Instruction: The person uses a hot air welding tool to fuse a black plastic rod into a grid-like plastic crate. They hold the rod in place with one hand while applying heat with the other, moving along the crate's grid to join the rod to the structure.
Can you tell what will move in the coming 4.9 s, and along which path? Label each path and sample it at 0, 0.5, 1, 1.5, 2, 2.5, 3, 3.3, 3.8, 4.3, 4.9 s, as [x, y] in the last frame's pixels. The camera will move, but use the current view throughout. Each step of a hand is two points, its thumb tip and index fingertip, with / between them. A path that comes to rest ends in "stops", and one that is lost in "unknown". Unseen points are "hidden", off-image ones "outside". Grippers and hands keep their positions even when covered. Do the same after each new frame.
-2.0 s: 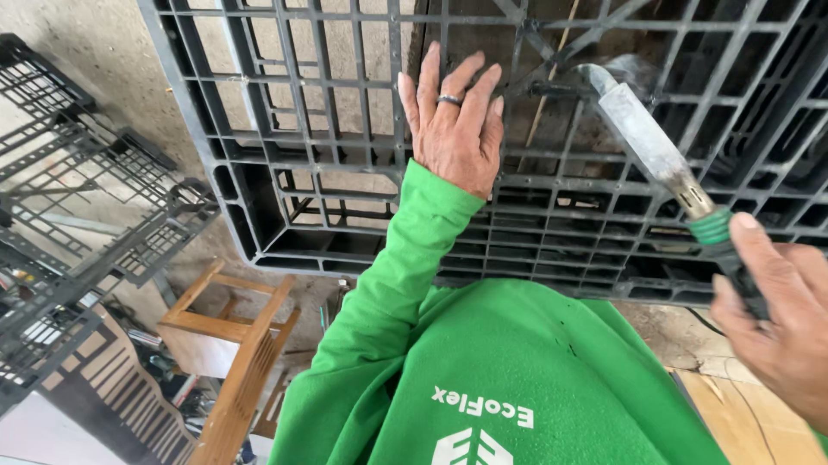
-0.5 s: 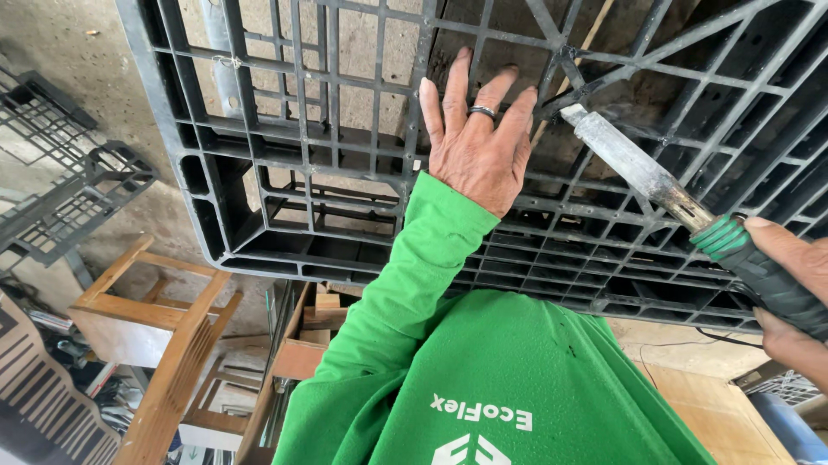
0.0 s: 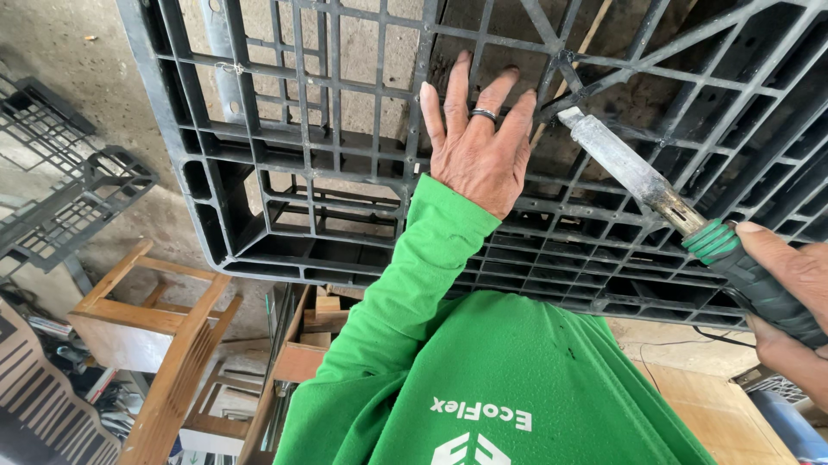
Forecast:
plastic welding tool with green and black handle: [691, 225] [676, 231] [669, 238] [676, 223] [720, 221] [679, 211] [680, 207] [682, 206] [629, 243] [612, 235] [620, 231]
left hand: [524, 133]/[529, 97] [521, 133]/[523, 95] [517, 144]/[519, 99] [518, 133]/[522, 94] [514, 109]/[521, 70] [515, 109]/[524, 73] [514, 114]/[527, 74] [514, 113]/[524, 75] [508, 99]/[517, 63] [507, 101]/[517, 68] [507, 101]/[518, 70]
right hand: [745, 316]/[742, 233] [732, 345]/[729, 241] [712, 344]/[714, 254] [733, 324]/[723, 235] [750, 308]/[752, 240] [720, 296]/[726, 218] [725, 296]/[726, 210] [732, 295]/[741, 216] [682, 318]/[630, 275] [655, 305]/[606, 264] [664, 301]/[607, 260]

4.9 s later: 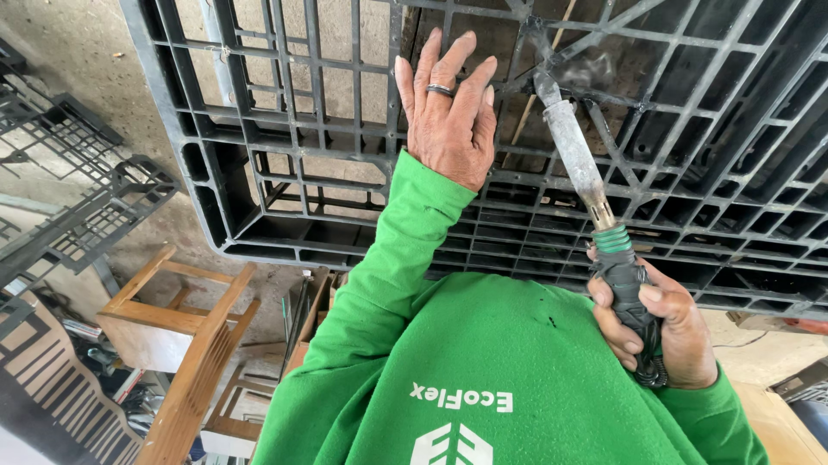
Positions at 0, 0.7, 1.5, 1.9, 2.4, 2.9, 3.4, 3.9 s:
plastic welding tool with green and black handle: [603, 220] [589, 228] [597, 215] [602, 222] [607, 224] [635, 212] [666, 199] [654, 166]
left hand: [485, 95]/[492, 64] [487, 94]/[493, 64] [488, 91]/[492, 62] [489, 92]/[493, 64] [490, 95]/[496, 64] [486, 85]/[487, 57] [487, 79]/[483, 57] [480, 81]/[477, 59]
right hand: [646, 287]/[593, 250] [629, 297]/[591, 264] [628, 283]/[591, 246] [643, 287]/[595, 248] [646, 297]/[600, 255] [667, 287]/[628, 238] [686, 281]/[710, 213] [700, 247]/[703, 179]

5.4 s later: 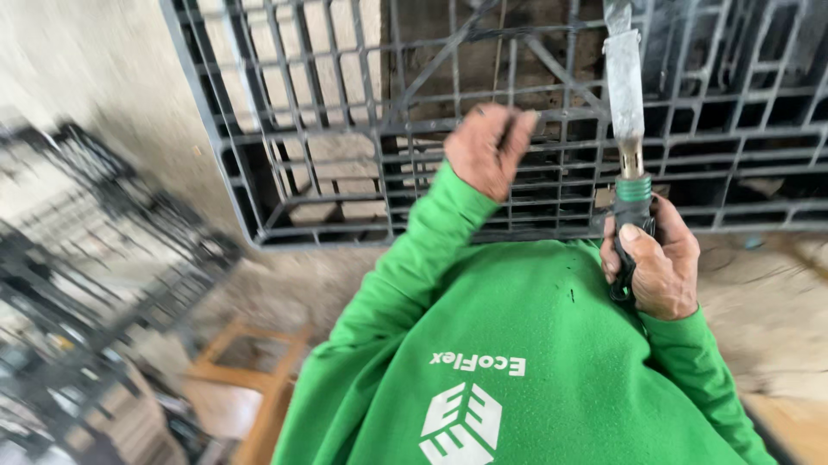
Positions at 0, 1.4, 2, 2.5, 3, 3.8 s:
plastic welding tool with green and black handle: [631, 165] [796, 164] [778, 119] [780, 131] [776, 126] [550, 285]
left hand: [526, 131]/[520, 123] [665, 216]/[652, 214] outside outside outside [397, 280]/[393, 269]
right hand: [626, 234]/[622, 204] [739, 204]/[740, 176] [723, 178]/[720, 164] [733, 195]/[728, 181] [746, 192]/[727, 160] [567, 329]/[561, 281]

